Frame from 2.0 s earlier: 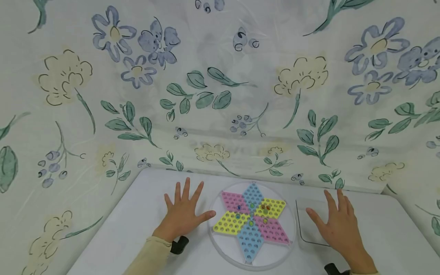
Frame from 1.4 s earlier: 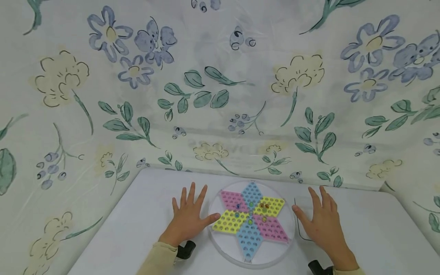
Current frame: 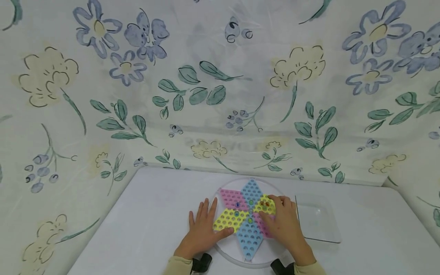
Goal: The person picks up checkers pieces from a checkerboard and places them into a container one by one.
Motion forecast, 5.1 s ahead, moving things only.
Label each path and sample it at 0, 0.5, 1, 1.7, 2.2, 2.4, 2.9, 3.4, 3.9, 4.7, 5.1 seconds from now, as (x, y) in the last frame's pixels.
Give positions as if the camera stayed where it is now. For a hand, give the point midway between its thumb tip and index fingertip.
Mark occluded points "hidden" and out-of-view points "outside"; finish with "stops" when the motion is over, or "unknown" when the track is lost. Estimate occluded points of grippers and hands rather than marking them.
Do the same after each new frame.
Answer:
yellow-green glass marble: (264, 218) (264, 218) (264, 218) (265, 217) (265, 217) (265, 217) (269, 212) (277, 206) (286, 203) (299, 202) (300, 203)
right hand: (252, 203) (248, 210) (250, 214) (252, 216) (252, 214) (253, 214) (256, 210) (265, 205) (273, 202) (286, 200) (288, 202)

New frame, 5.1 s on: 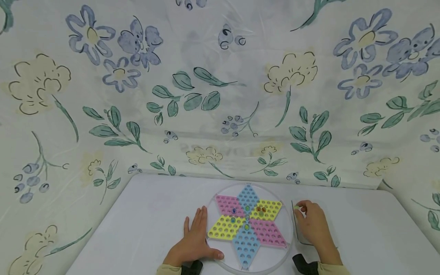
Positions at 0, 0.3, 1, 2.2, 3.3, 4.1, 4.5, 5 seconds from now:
yellow-green glass marble: (296, 208) (297, 210) hidden (317, 216) stops
right hand: (284, 207) (285, 208) (284, 205) (257, 210) (238, 220) (235, 225) stops

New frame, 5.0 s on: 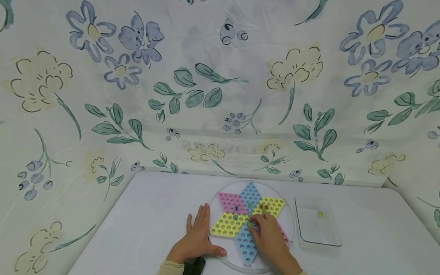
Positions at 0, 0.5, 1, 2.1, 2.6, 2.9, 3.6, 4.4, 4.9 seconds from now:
yellow-green glass marble: (250, 224) (250, 223) (251, 220) (256, 216) (260, 214) (264, 211) (273, 207) (285, 203) (291, 202)
right hand: (238, 223) (238, 222) (239, 220) (243, 215) (248, 212) (252, 210) (260, 206) (272, 202) (278, 200)

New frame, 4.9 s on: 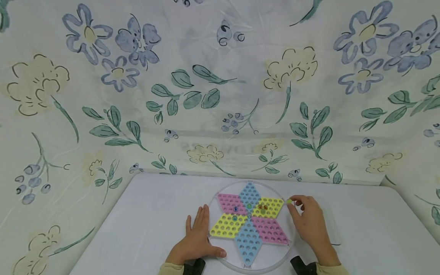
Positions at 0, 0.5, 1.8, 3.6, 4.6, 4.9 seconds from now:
yellow-green glass marble: (289, 202) (293, 201) (298, 203) hidden (317, 210) (317, 210)
right hand: (277, 200) (282, 199) (288, 202) (286, 202) (274, 203) (272, 203)

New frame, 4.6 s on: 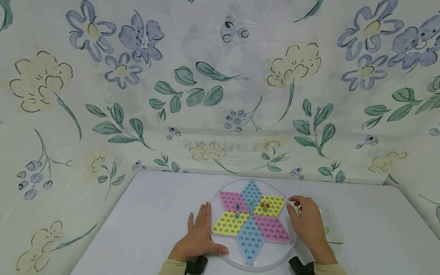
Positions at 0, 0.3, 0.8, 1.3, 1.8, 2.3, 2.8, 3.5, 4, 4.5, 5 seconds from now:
right hand: (276, 201) (274, 201) (269, 203) (263, 204) (257, 205) stops

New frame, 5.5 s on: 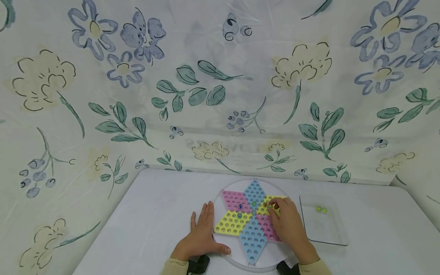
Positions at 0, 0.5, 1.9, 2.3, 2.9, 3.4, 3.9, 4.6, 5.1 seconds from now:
pale teal glass marble: (269, 206) (270, 205) (279, 200) (284, 199) (291, 197) (297, 198) (301, 198) (303, 200) hidden
right hand: (257, 205) (258, 204) (268, 199) (273, 198) (280, 196) (286, 196) (290, 197) stops

